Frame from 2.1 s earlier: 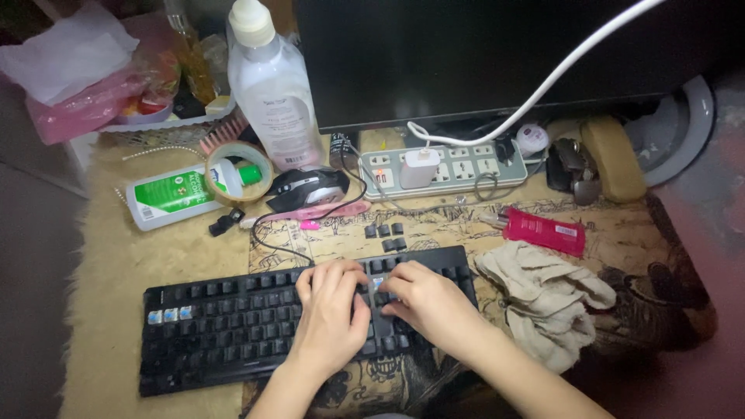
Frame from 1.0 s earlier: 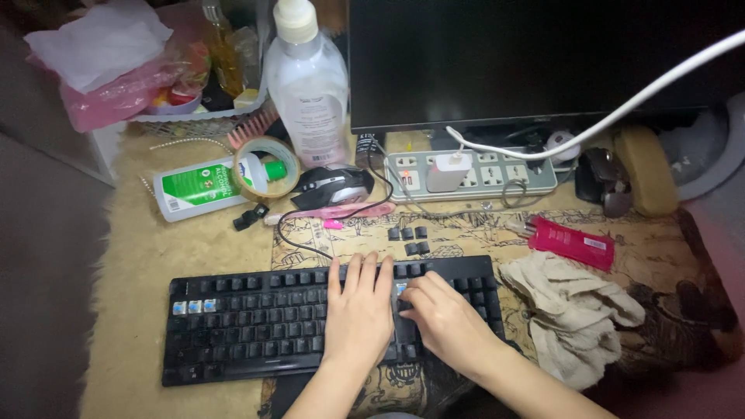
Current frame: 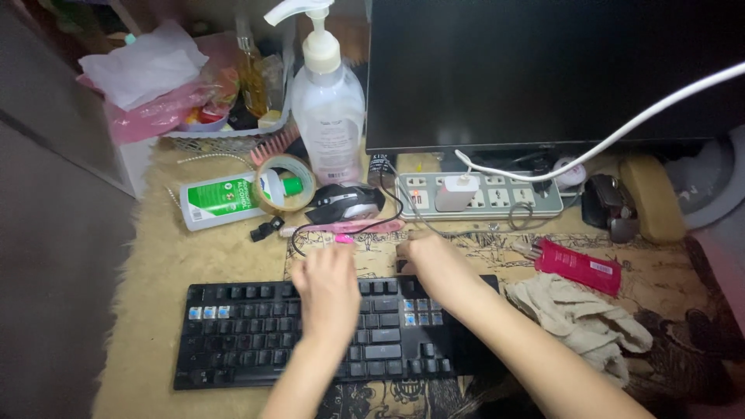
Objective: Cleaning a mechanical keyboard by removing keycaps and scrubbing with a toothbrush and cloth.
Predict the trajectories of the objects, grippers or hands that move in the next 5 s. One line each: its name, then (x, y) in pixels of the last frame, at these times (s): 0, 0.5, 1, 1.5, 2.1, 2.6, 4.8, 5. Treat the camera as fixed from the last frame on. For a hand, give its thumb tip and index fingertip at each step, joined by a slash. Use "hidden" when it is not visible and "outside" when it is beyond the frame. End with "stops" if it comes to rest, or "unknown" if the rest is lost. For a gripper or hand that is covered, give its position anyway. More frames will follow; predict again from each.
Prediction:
pink toothbrush: (347, 228) (362, 224) (367, 232) (387, 225) (480, 280) (509, 324) hidden (408, 357)
left hand: (352, 264)/(351, 246) (362, 236)/(360, 227) (354, 231)/(354, 222) (324, 232)/(320, 209) (366, 257)/(364, 251) (386, 278)/(395, 261) (384, 291)/(383, 288) (381, 294)/(379, 293)
right hand: (413, 268)/(404, 258) (385, 245)/(377, 223) (398, 238)/(386, 226) (431, 245)/(420, 224) (541, 325)/(516, 279) (551, 341)/(544, 312) unknown

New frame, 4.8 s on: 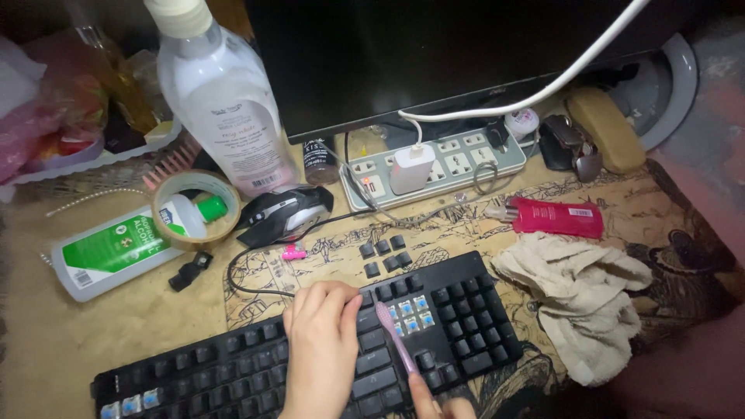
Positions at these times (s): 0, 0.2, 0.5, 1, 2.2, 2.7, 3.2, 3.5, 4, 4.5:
pink toothbrush: hidden (401, 359) (396, 345) (395, 348) (407, 378) (397, 368) outside outside outside (442, 409)
left hand: (357, 301)/(355, 298) (355, 306)/(352, 305) (356, 295)/(352, 293) (356, 297)/(353, 295) (353, 295)/(350, 294) (352, 295)/(349, 294) (352, 295)/(350, 295) (353, 290)/(349, 291) (354, 297)/(357, 282) (398, 341)/(398, 356)

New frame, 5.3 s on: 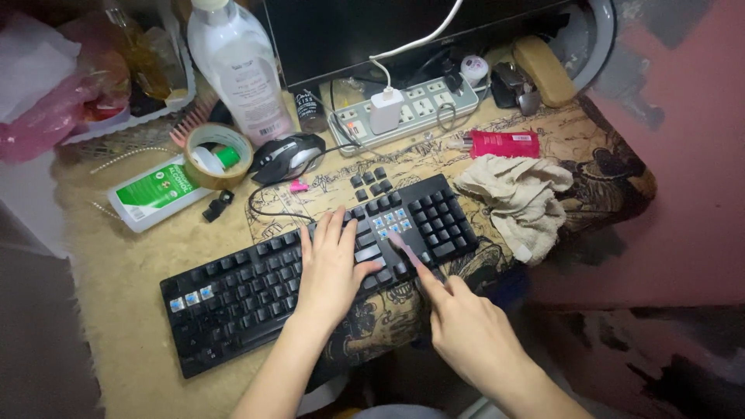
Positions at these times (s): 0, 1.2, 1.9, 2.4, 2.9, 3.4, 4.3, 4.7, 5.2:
pink toothbrush: (413, 258) (415, 235) (424, 232) (431, 249) (446, 242) (457, 245) (443, 261) (431, 220) (359, 225)
left hand: (377, 268)/(351, 221) (376, 263)/(351, 224) (375, 262)/(352, 225) (377, 262)/(352, 224) (357, 222)/(355, 207) (353, 207)/(352, 202) (375, 222)/(372, 219) (369, 227)/(362, 221) (297, 225)/(305, 230)
right hand: (436, 308)/(418, 257) (439, 285)/(423, 237) (449, 283)/(434, 234) (450, 302)/(438, 250) (470, 290)/(453, 239) (523, 265)/(477, 232) (513, 276)/(455, 239) (497, 242)/(444, 205) (409, 234)/(359, 210)

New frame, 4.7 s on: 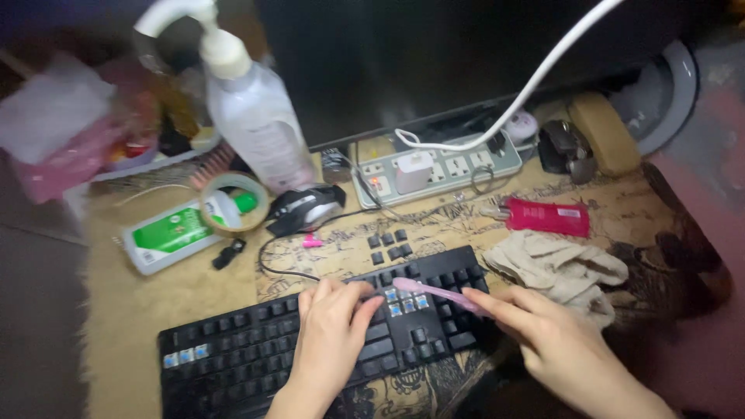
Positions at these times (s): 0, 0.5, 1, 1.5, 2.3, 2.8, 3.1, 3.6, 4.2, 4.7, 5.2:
pink toothbrush: (448, 296) (379, 285) (315, 272) (304, 271) (278, 267) stops
red spray bottle: (545, 218) (545, 218) (545, 218) (545, 218) (540, 209) (599, 302) (613, 323) (563, 304) (558, 226) (574, 202) (574, 202)
beige cloth: (555, 268) (555, 268) (555, 268) (555, 268) (555, 268) (555, 291) (568, 295) (559, 266) (548, 300) (562, 300) (554, 310)
left hand: (377, 304)/(371, 295) (301, 292)/(309, 296) (219, 284)/(231, 295) (269, 269)/(260, 254) (412, 236)/(416, 236) (508, 274)/(527, 248) (546, 251)/(556, 258) (526, 243)/(539, 250) (503, 247)/(512, 256) (541, 262)/(539, 269) (557, 250)/(551, 252)
right hand: (521, 342)/(463, 288) (419, 319)/(367, 285) (322, 299)/(287, 278) (308, 277)/(287, 252) (498, 225)/(493, 190) (579, 269)/(618, 212) (603, 307)/(623, 238) (572, 308)/(582, 250) (567, 239)/(569, 188) (553, 304)/(533, 289) (570, 290)/(558, 274)

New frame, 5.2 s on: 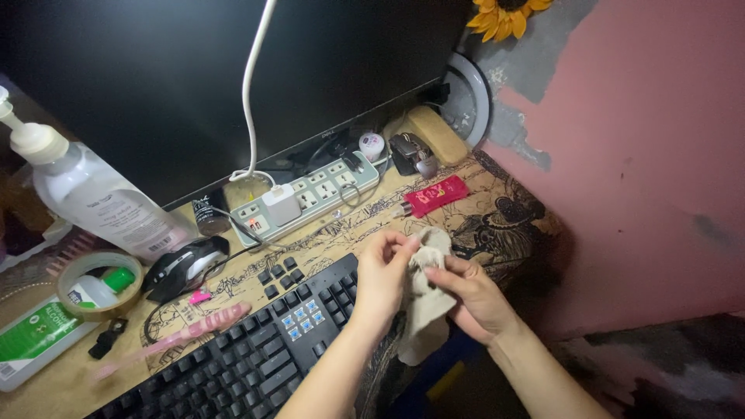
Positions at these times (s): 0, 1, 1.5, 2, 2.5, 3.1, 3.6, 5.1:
beige cloth: (426, 293) (384, 321) (359, 323) (364, 325) (372, 328) (370, 337) (359, 335) (334, 305)
left hand: (414, 242)/(411, 245) (237, 326)/(242, 317) (237, 333)/(240, 323) (239, 332)/(242, 321) (239, 334)/(242, 324) stops
right hand: (434, 272)/(424, 262) (333, 346)/(301, 329) (322, 333)/(288, 335) (328, 330)/(298, 327) (327, 338)/(302, 329) (325, 332)/(307, 328) (322, 358)/(300, 347) (300, 343)/(277, 336)

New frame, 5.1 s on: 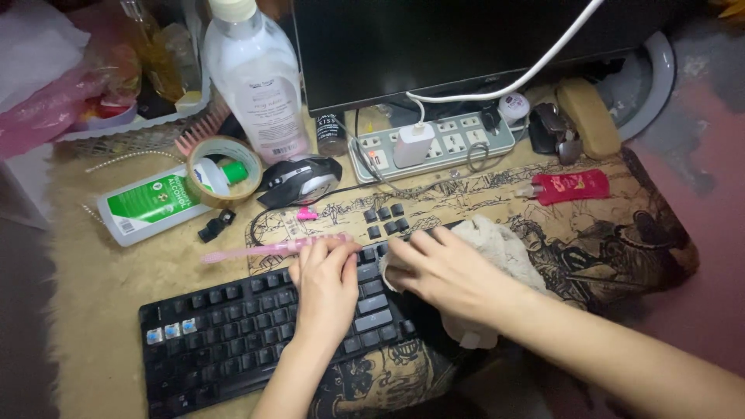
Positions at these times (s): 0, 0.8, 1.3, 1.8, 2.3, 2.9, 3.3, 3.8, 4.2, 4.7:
beige cloth: (487, 262) (486, 269) (487, 271) (491, 267) (492, 270) (483, 285) (486, 277) (499, 262) (497, 261) (497, 270)
right hand: (417, 285)/(393, 270) (415, 324)/(420, 309) (413, 324)/(418, 308) (414, 321)/(397, 303) (446, 276)/(406, 261) (422, 272)/(397, 266) (435, 265)/(405, 256) (445, 263)/(422, 257) (464, 278)/(422, 255) (452, 311)/(420, 269)

